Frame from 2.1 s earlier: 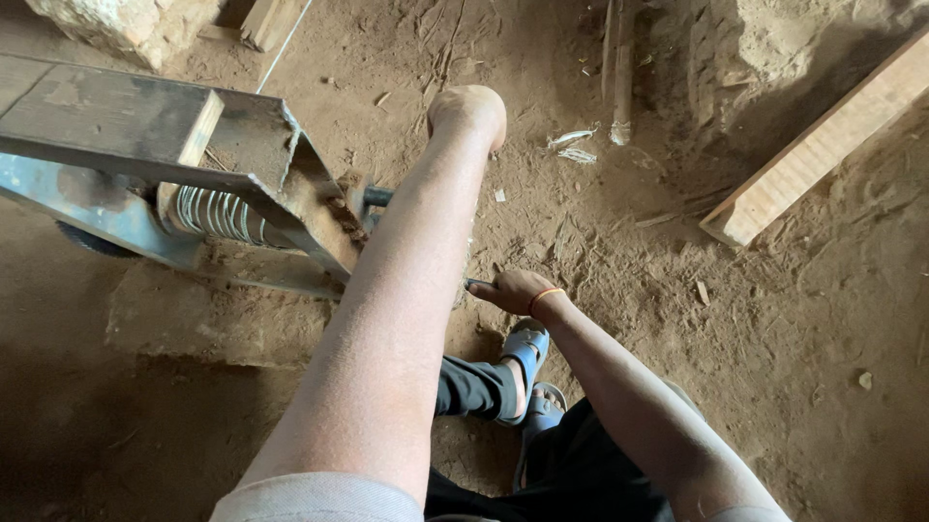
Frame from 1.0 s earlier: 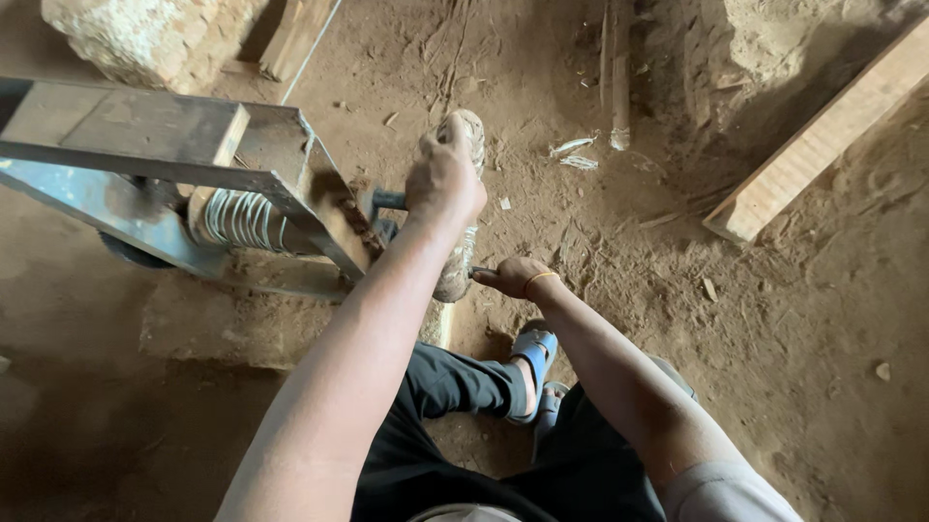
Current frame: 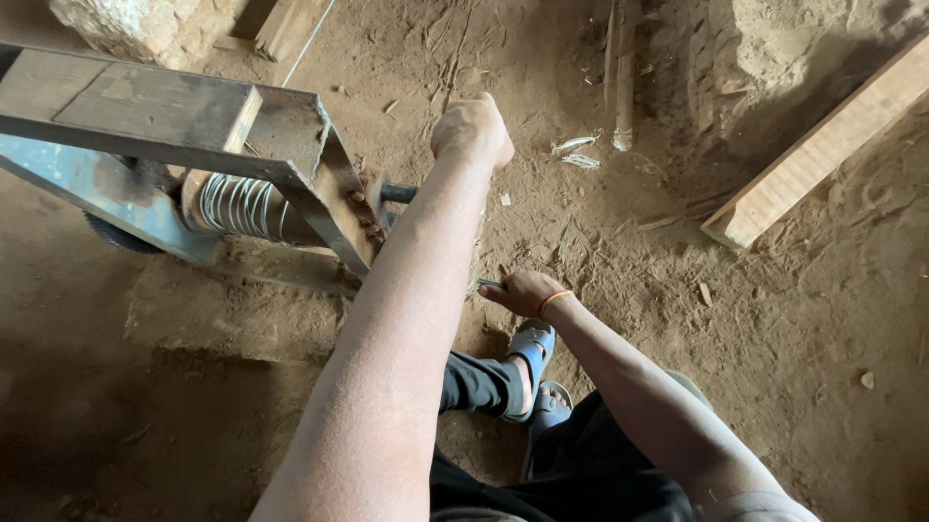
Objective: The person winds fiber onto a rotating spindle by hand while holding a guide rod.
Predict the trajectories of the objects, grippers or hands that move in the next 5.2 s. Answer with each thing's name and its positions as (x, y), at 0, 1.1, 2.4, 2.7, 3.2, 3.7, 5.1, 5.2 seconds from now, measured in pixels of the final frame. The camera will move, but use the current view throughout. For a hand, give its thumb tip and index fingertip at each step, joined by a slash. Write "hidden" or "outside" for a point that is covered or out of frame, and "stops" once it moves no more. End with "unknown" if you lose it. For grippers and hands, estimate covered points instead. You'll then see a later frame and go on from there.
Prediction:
fiber-wrapped hand wheel with crank handle: (476, 218) (482, 215) (478, 214) (472, 222) (472, 238) (477, 229) (492, 219) (493, 220)
left hand: (484, 146)/(469, 111) (485, 137)/(479, 137) (494, 141)/(478, 128) (497, 129)/(481, 83) (484, 155)/(474, 103) (491, 143)/(474, 100) (498, 128)/(492, 116) (498, 127)/(492, 118)
right hand: (478, 291)/(515, 307) (481, 306)/(510, 305) (476, 296)/(501, 307) (473, 296)/(499, 308) (475, 293)/(500, 303) (481, 294)/(506, 302) (559, 257)/(541, 272) (565, 244)/(549, 264)

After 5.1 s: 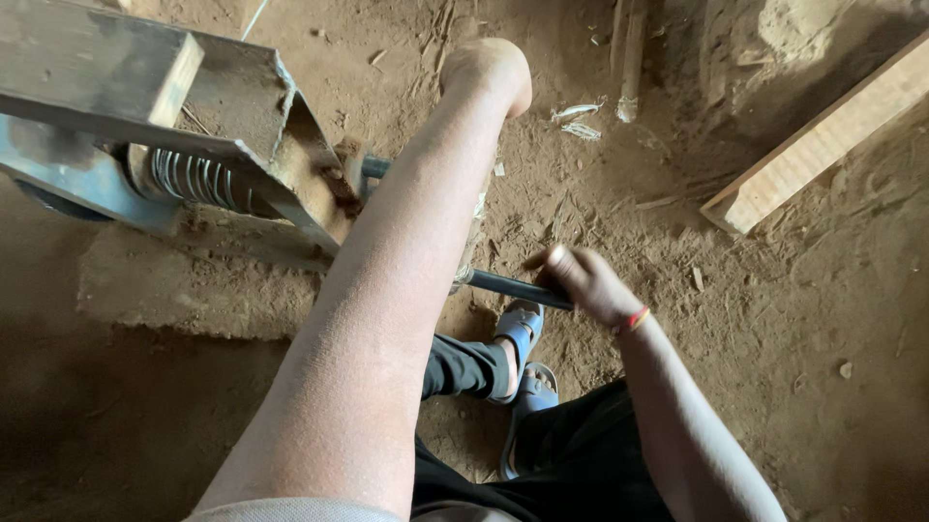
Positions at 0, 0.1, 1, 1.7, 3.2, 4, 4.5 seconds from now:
fiber-wrapped hand wheel with crank handle: (479, 206) (480, 207) (463, 202) (464, 205) (464, 196) (463, 183) (453, 179)
left hand: (490, 103)/(483, 87) (491, 102)/(484, 90) (490, 106)/(472, 53) (479, 135)/(454, 61) (491, 130)/(475, 104) (506, 82)/(482, 81) (427, 285)/(440, 253)
right hand: (551, 254)/(530, 267) (557, 237)/(539, 257) (423, 305)/(424, 276) (405, 293)/(414, 233) (518, 248)/(522, 232) (499, 158)/(530, 187) (492, 149)/(521, 175)

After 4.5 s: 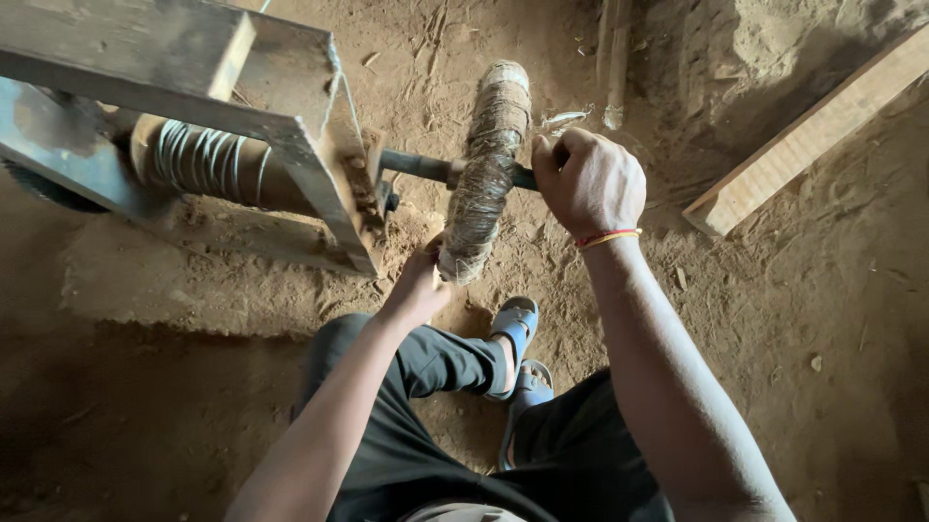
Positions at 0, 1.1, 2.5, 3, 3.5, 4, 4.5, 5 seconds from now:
left hand: (450, 278)/(462, 245) (482, 288)/(470, 248) (463, 272)/(467, 238) (467, 258)/(471, 237) (479, 293)/(479, 241) (484, 282)/(477, 249) (485, 270)/(474, 241) (490, 258)/(484, 246)
right hand: (536, 141)/(561, 168) (547, 103)/(571, 125) (551, 78)/(574, 100) (552, 64)/(575, 85) (551, 60)/(572, 82) (558, 63)/(578, 81) (533, 107)/(561, 99) (533, 103)/(559, 99)

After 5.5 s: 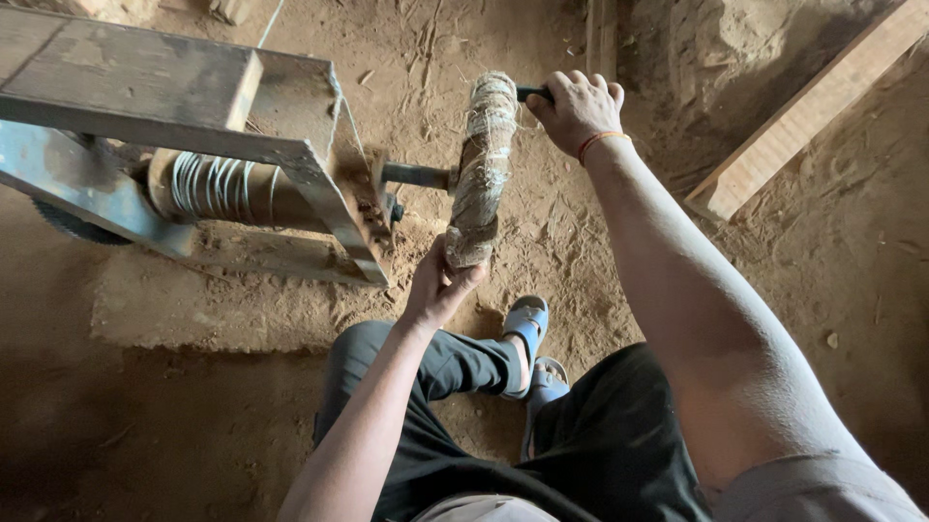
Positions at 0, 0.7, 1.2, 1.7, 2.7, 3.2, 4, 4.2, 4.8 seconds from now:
fiber-wrapped hand wheel with crank handle: (482, 168) (484, 164) (487, 160) (493, 152) (490, 145) (489, 201) (494, 203) (495, 198) (499, 187)
left hand: (479, 272)/(472, 245) (493, 255)/(471, 238) (499, 235)/(478, 233) (504, 213)/(489, 214) (500, 167)/(492, 81) (510, 138)/(494, 83) (514, 132)/(497, 97) (516, 124)/(503, 112) (507, 118)/(500, 117)
right hand: (531, 97)/(548, 97) (530, 99)/(546, 101) (524, 108)/(537, 111) (526, 120)/(536, 125) (519, 121)/(530, 116) (519, 152)/(530, 120) (513, 170)/(533, 128) (513, 175)/(534, 134) (492, 297)/(486, 239)

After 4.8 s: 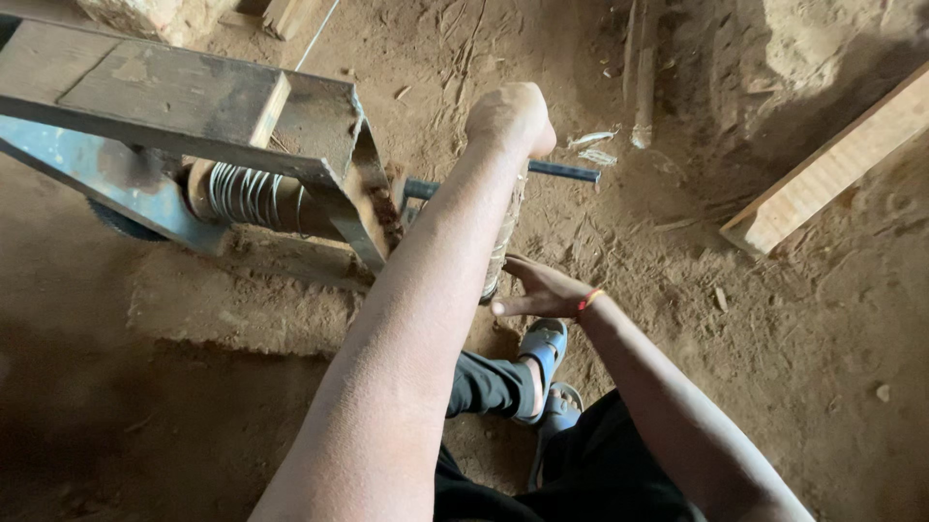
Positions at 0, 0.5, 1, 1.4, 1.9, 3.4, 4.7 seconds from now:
fiber-wrapped hand wheel with crank handle: (512, 206) (515, 211) (519, 196) (524, 189) (526, 191) (506, 214) (506, 208)
left hand: (525, 138)/(518, 136) (526, 139)/(522, 135) (527, 137)/(520, 134) (538, 140)/(528, 129) (538, 138)/(528, 131) (514, 166)/(497, 86) (523, 139)/(506, 98)
right hand: (497, 315)/(499, 255) (466, 294)/(464, 260) (461, 288)/(467, 262) (469, 289)/(480, 266) (473, 283)/(483, 269) (463, 287)/(457, 272) (475, 301)/(480, 237)

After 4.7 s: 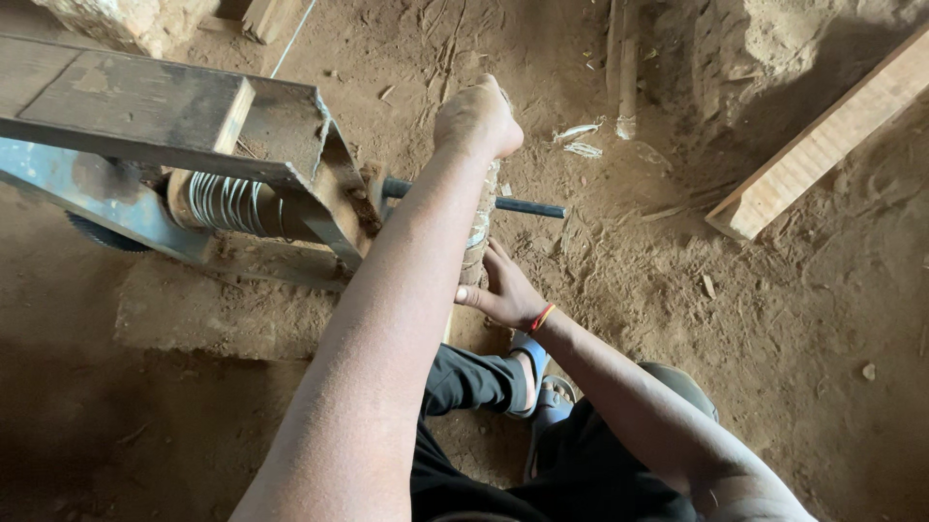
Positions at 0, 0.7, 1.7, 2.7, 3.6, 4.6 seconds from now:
left hand: (497, 133)/(479, 93) (497, 131)/(482, 92) (502, 138)/(488, 124) (503, 126)/(487, 110) (479, 149)/(473, 76) (491, 134)/(478, 110)
right hand: (455, 298)/(460, 233) (467, 304)/(458, 250) (464, 286)/(452, 268) (458, 315)/(446, 259) (450, 286)/(445, 258) (460, 258)/(450, 257)

